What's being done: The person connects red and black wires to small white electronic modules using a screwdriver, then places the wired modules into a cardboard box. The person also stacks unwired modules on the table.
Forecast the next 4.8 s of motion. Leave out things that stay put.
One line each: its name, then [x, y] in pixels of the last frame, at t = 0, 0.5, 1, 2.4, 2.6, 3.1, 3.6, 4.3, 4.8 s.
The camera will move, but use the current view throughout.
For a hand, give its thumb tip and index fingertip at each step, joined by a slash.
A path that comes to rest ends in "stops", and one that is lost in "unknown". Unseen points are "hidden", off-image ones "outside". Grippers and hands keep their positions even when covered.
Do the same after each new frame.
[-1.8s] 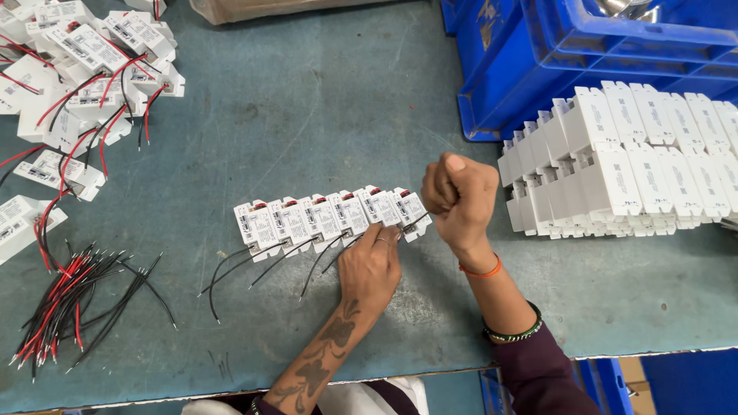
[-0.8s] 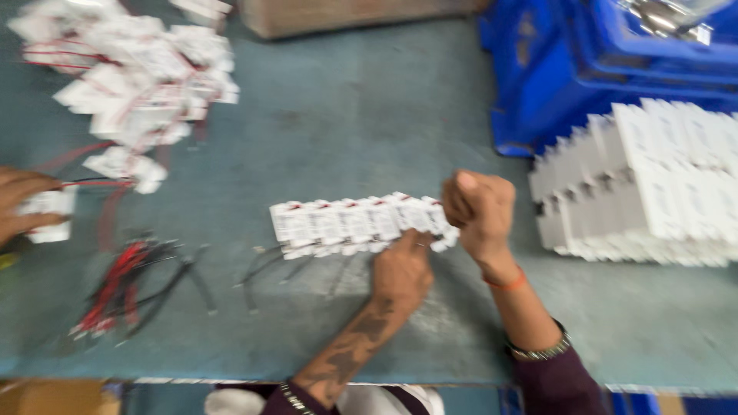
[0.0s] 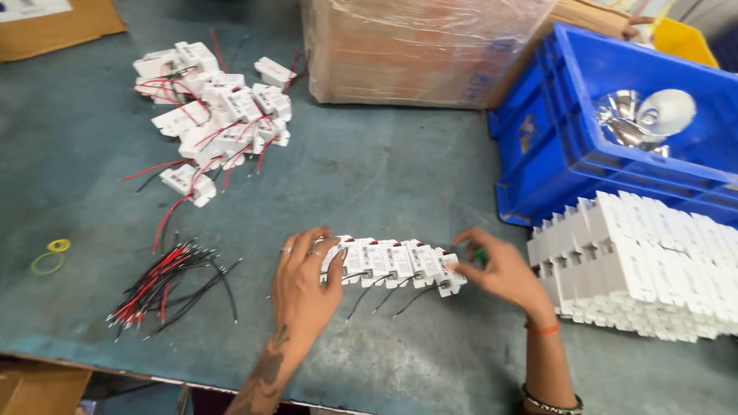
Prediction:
green-handled screwdriver: [476, 254] [464, 262] [474, 263] [471, 260] [472, 259] [470, 258] stops
bunch of red wires: [148, 282] [148, 282] [148, 282] [161, 273] [162, 265] [167, 268] [164, 266] [175, 249] [143, 246]
left hand: [340, 254]/[337, 242] [398, 278]/[392, 239] [253, 273]/[249, 255] [146, 290]/[136, 287] [186, 298]/[176, 293] [155, 280]/[145, 279] [142, 276]/[140, 275] [164, 268]/[156, 261] [135, 256]/[140, 255]
right hand: [455, 268]/[463, 245] [440, 284]/[444, 248] [450, 267]/[448, 248] [448, 263]/[449, 248] [447, 262]/[449, 248] [446, 263]/[446, 250] stops

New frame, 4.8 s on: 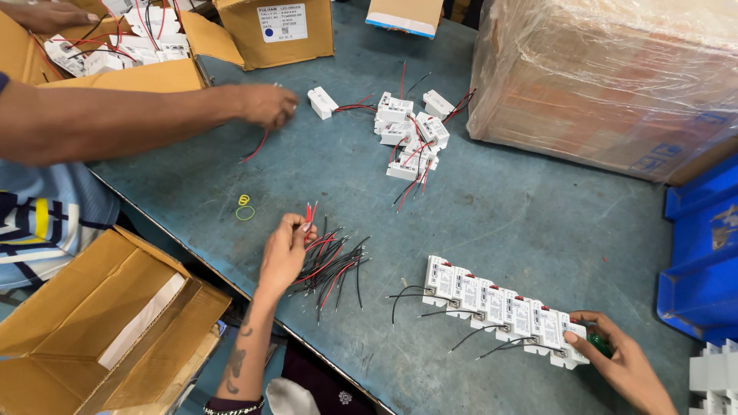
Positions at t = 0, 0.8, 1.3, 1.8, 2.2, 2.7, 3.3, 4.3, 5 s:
bunch of red wires: [308, 219] [308, 238] [307, 231] [301, 217] [356, 258] [386, 280] [376, 275] [379, 287] [378, 283]
left hand: [303, 225]/[306, 226] [309, 244]/[309, 238] [306, 236]/[302, 230] [303, 219]/[311, 226] [356, 240]/[368, 252] [389, 281]/[398, 290] [379, 275]/[391, 277] [396, 281]/[399, 286] [392, 278]/[390, 278]

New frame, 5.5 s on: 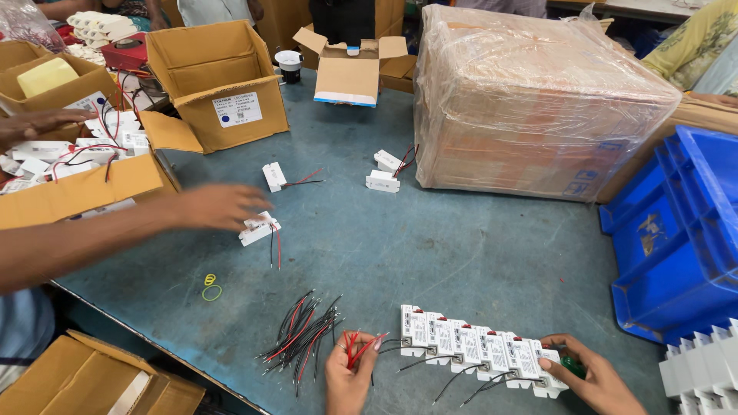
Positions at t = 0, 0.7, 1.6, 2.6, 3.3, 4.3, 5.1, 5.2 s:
bunch of red wires: [355, 350] [353, 347] [348, 348] [351, 352] [344, 348] [370, 341] [382, 345] [379, 343]
left hand: [376, 344]/[373, 343] [378, 348]/[366, 335] [361, 341]/[351, 332] [370, 346]/[369, 343] [355, 343]/[359, 347] [375, 340]/[378, 340] [389, 348]/[386, 347] [389, 344]/[393, 337]

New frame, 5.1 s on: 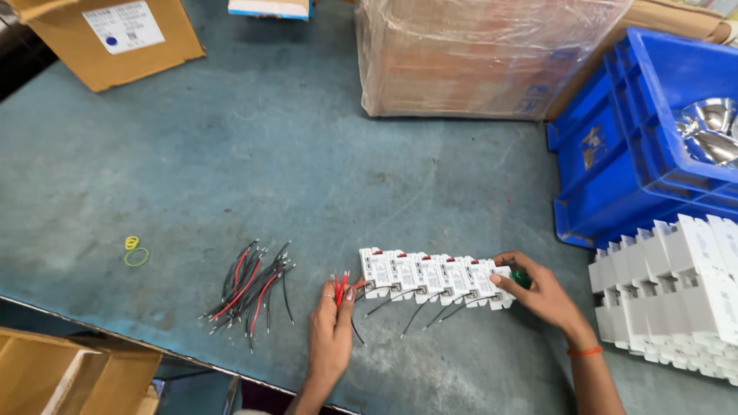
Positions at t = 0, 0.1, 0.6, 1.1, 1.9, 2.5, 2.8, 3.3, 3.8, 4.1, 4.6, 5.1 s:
green-handled screwdriver: [520, 278] [524, 281] [516, 260] [400, 269] [399, 272] [395, 273] [395, 273] [395, 277] [411, 274] [439, 276] [438, 274] [433, 274]
row of white modules: [435, 277] [438, 279] [453, 282] stops
bunch of red wires: [341, 288] [337, 288] [370, 296] [363, 294] [361, 297] [366, 297] [368, 296] [369, 297] [352, 293] [389, 299] [381, 298] [398, 296]
left hand: [348, 290]/[346, 290] [347, 287]/[351, 280] [369, 299]/[372, 293] [365, 297]/[370, 288] [367, 296]/[372, 289] [367, 296]/[374, 287] [365, 297]/[374, 287] [373, 297]/[377, 289] [345, 305]/[352, 289] [401, 302]/[396, 301] [394, 299]/[390, 299] [399, 299]/[397, 292]
right hand: [495, 279]/[497, 265] [497, 279]/[501, 263] [540, 233]/[505, 272] [433, 222]/[429, 263] [421, 227]/[423, 269] [415, 232]/[419, 272] [413, 234]/[417, 274] [408, 233]/[415, 271] [419, 224]/[424, 264] [463, 225]/[463, 267] [454, 226]/[459, 266] [447, 228]/[453, 268]

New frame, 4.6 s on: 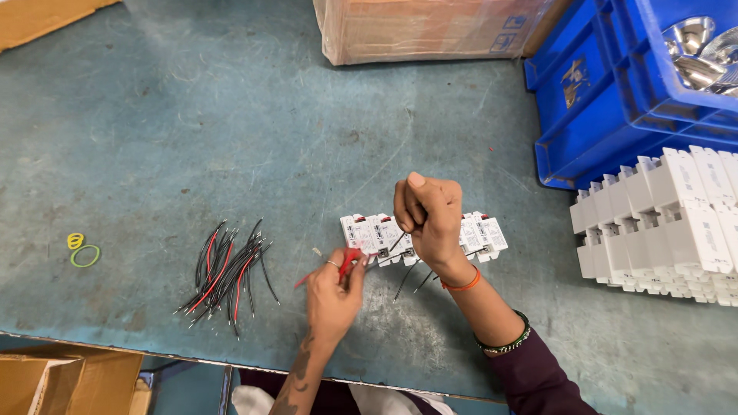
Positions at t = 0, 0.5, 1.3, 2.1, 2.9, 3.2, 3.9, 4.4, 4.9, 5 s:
green-handled screwdriver: [406, 232] [400, 232] [398, 232] [400, 231] [404, 227] [428, 224] [430, 228] [426, 231] stops
bunch of red wires: [349, 261] [366, 257] [373, 254] [359, 265] [361, 245] [391, 249] [403, 254] [406, 249] stops
left hand: [362, 260]/[358, 260] [368, 260]/[365, 252] [370, 258]/[369, 250] [354, 272]/[357, 252] [377, 244]/[375, 235] [395, 256]/[391, 249] [401, 260]/[394, 260] [401, 259]/[395, 257] [397, 266]/[399, 254] [397, 264]/[400, 254]
right hand: [418, 178]/[427, 220] [411, 180]/[421, 223] [408, 182]/[418, 224] [396, 176]/[408, 218] [399, 172]/[415, 212] [441, 173]/[450, 213] [436, 179]/[449, 220] [428, 185]/[445, 221] [427, 182]/[442, 218] [425, 182]/[440, 217]

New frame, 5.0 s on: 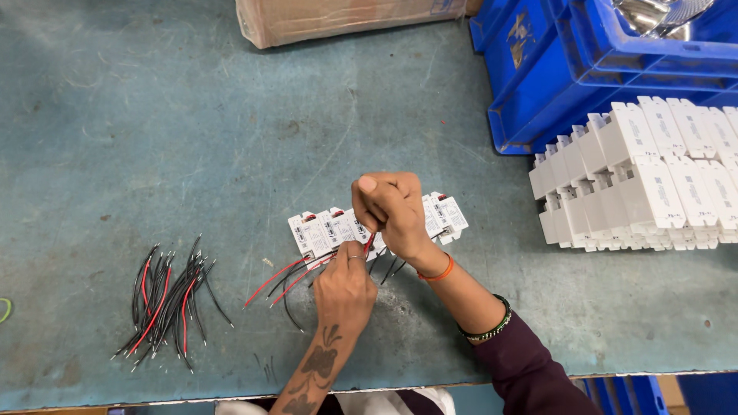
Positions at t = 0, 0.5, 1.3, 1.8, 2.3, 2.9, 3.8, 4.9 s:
green-handled screwdriver: [375, 233] [381, 233] [414, 216] [424, 222] [414, 223] [414, 223] [412, 227] [450, 222]
bunch of red wires: [368, 246] [301, 271] [371, 268] [379, 271] [377, 255] [383, 253] [396, 251] [403, 258]
left hand: [358, 265]/[360, 254] [298, 278]/[300, 268] [384, 264]/[382, 262] [390, 267]/[387, 263] [391, 254]/[386, 255] [387, 256]/[385, 255] [389, 254]/[391, 247] [414, 253]/[411, 248]
right hand: [368, 181]/[391, 216] [369, 182]/[392, 217] [416, 153]/[434, 196] [421, 166]/[442, 205] [410, 170]/[431, 208] [411, 173]/[432, 211] [408, 176]/[429, 211] [458, 168]/[472, 210]

